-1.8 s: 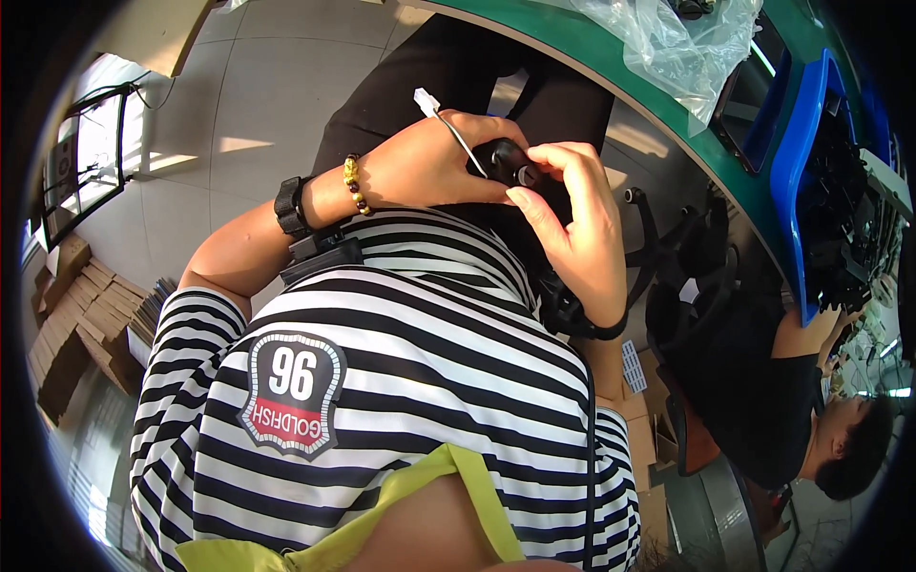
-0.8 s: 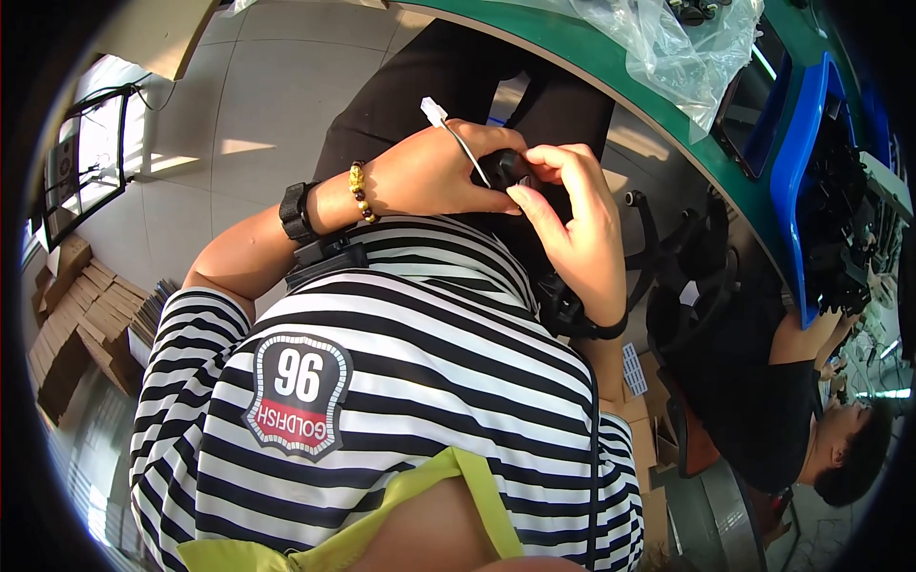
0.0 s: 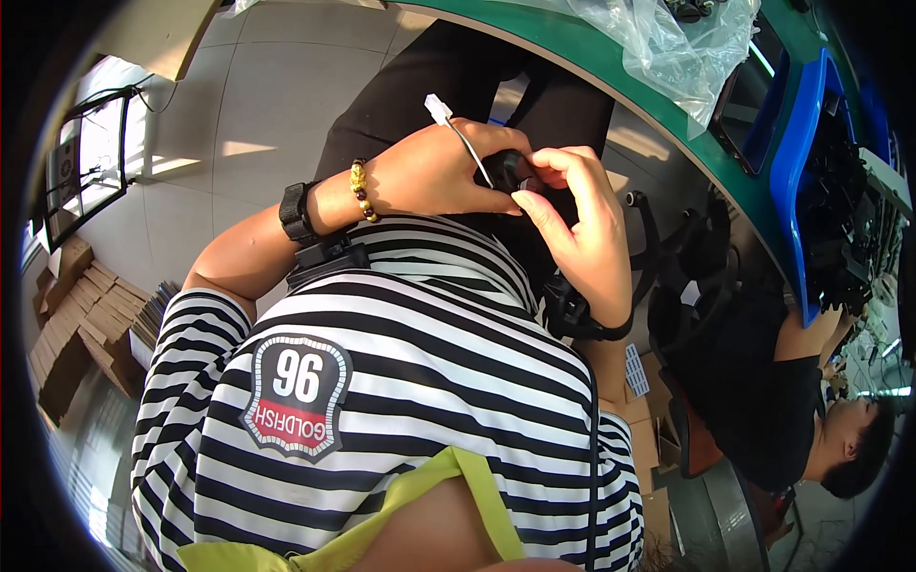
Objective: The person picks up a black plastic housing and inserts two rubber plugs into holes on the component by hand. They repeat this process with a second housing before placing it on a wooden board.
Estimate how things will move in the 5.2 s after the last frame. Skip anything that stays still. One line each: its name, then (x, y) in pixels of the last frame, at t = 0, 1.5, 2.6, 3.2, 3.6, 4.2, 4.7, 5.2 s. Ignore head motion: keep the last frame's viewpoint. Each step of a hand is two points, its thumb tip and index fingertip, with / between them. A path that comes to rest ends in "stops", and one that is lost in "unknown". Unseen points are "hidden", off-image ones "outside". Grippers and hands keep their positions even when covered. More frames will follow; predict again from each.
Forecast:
black plastic housing with white-plug wire: (507, 170) (505, 178) (503, 163) (533, 191) (549, 142) (554, 150) (487, 177) (498, 209)
left hand: (516, 209)/(529, 161) (509, 217)/(525, 173) (505, 198)/(523, 152) (500, 202)/(530, 167) (503, 199)/(536, 181) (518, 148)/(532, 119) (476, 183)/(500, 168) (487, 217)/(502, 205)
right hand: (520, 186)/(538, 160) (518, 198)/(535, 168) (505, 197)/(534, 149) (509, 202)/(521, 166) (551, 159)/(553, 142) (548, 183)/(573, 149) (734, 226)/(745, 220) (789, 147)/(798, 138)

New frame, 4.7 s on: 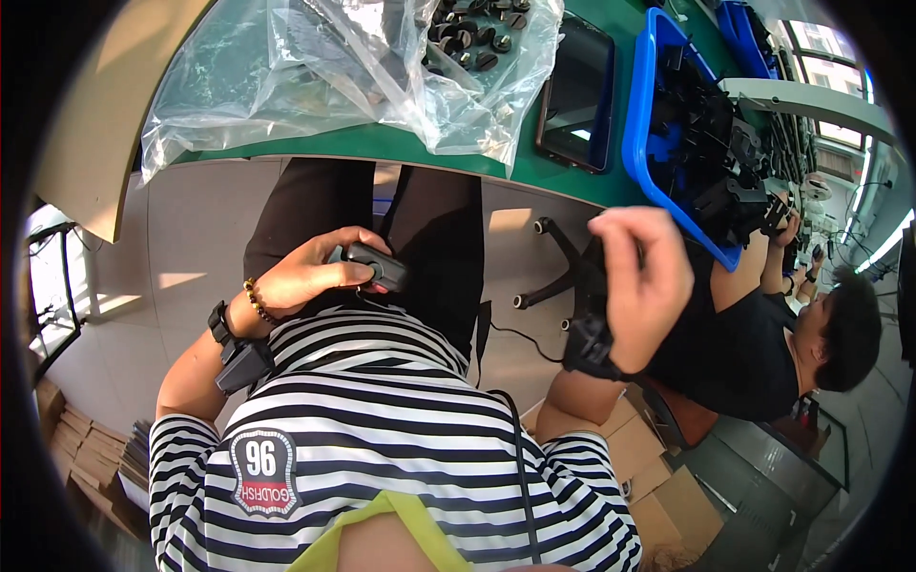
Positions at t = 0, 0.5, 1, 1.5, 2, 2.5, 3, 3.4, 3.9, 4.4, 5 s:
black plastic housing with white-plug wire: (376, 266) (396, 290) (376, 268) (377, 262) (398, 269) (393, 275) (397, 277) (391, 275) (393, 264) (394, 272) (398, 261)
small round black plug: hidden hidden hidden (489, 24) (442, 267) (415, 285) (412, 285) hidden hidden hidden hidden
left hand: (367, 275)/(387, 254) (387, 301)/(401, 284) (384, 280)/(400, 264) (378, 277)/(394, 259) (392, 284)/(408, 262) (397, 290)/(410, 269) (400, 290)/(412, 275) (386, 290)/(405, 277) (389, 280)/(403, 256) (398, 286)/(408, 261) (397, 276)/(410, 258)
right hand: (598, 226)/(606, 216) (622, 129)/(628, 115) (512, 45)/(529, 27) (504, 38)/(511, 15) (451, 268)/(437, 246) (423, 289)/(416, 273) (416, 294)/(417, 278) (399, 290)/(419, 281) (402, 278)/(420, 263) (413, 285)/(426, 275) (407, 282)/(420, 270)

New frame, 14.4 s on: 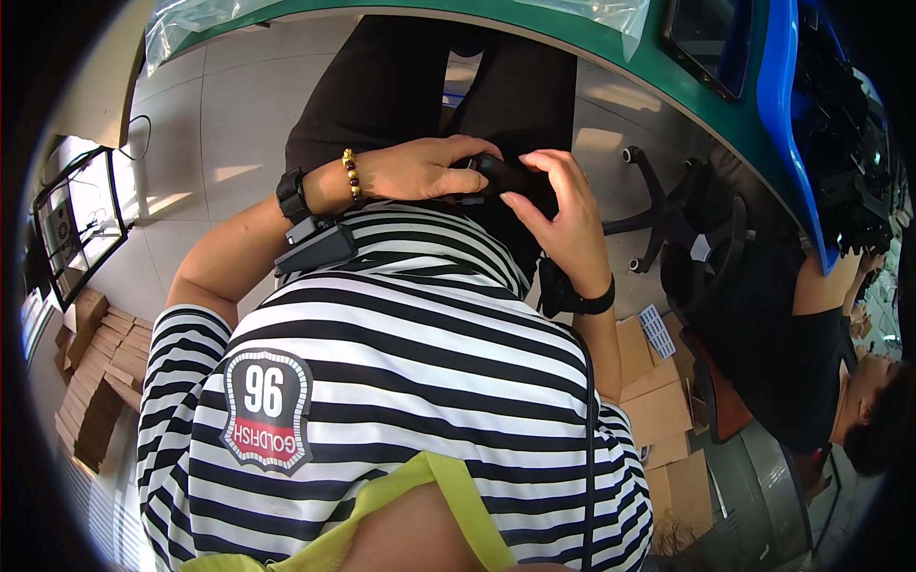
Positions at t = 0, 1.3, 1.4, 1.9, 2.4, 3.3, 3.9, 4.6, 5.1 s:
black plastic housing with white-plug wire: (498, 172) (496, 172) (495, 166) (494, 166) (494, 167) outside hidden hidden hidden
right hand: (510, 191)/(525, 159) (509, 188)/(516, 158) (505, 188)/(512, 157) (502, 183)/(513, 157) (498, 184)/(511, 161) (466, 121)/(466, 113) (452, 110)/(451, 108) (458, 106)/(455, 104) (461, 108)/(461, 104)

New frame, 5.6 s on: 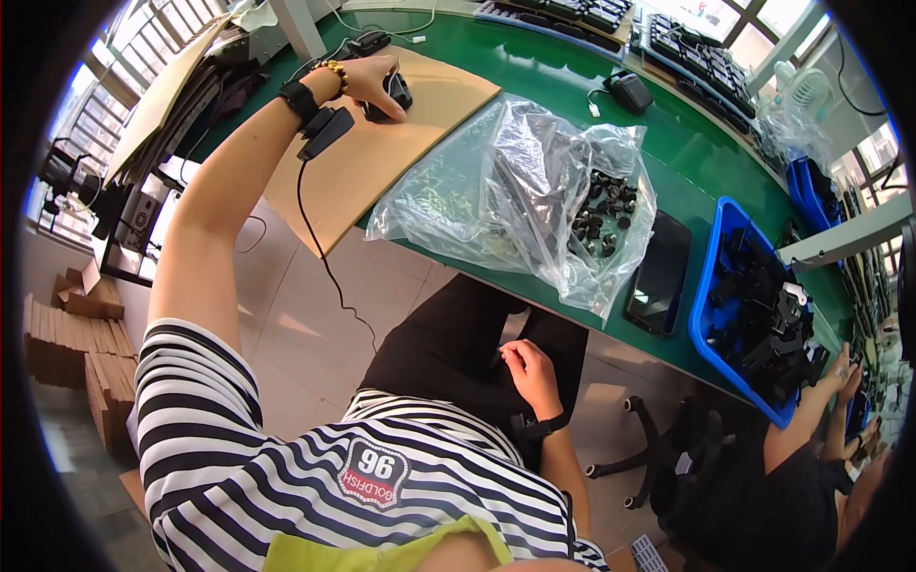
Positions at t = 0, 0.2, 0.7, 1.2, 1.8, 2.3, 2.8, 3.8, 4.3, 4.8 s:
black plastic housing with white-plug wire: (389, 97) (393, 100) (413, 194) (500, 364) (522, 353) (510, 352) (502, 353) (502, 361) (500, 370) (498, 373)
black metal bracket: hidden hidden hidden hidden (584, 365) (535, 368) (513, 381) (521, 381) (515, 395) (512, 401)
left hand: (396, 116)/(388, 78) (407, 119)/(388, 87) (378, 181)/(394, 175) (496, 372)/(509, 357) (521, 354)/(530, 345) (514, 360)/(522, 341) (507, 359)/(514, 344) (511, 380)/(508, 355) (505, 394)/(505, 365) (506, 397)/(505, 367)
right hand: (507, 352)/(507, 350) (507, 352)/(506, 351) (525, 396)/(525, 392) (777, 282)/(784, 293) (584, 369)/(590, 351) (528, 383)/(540, 364) (538, 388)/(553, 378) (573, 384)/(572, 370) (529, 376)/(528, 364) (519, 378)/(514, 365)

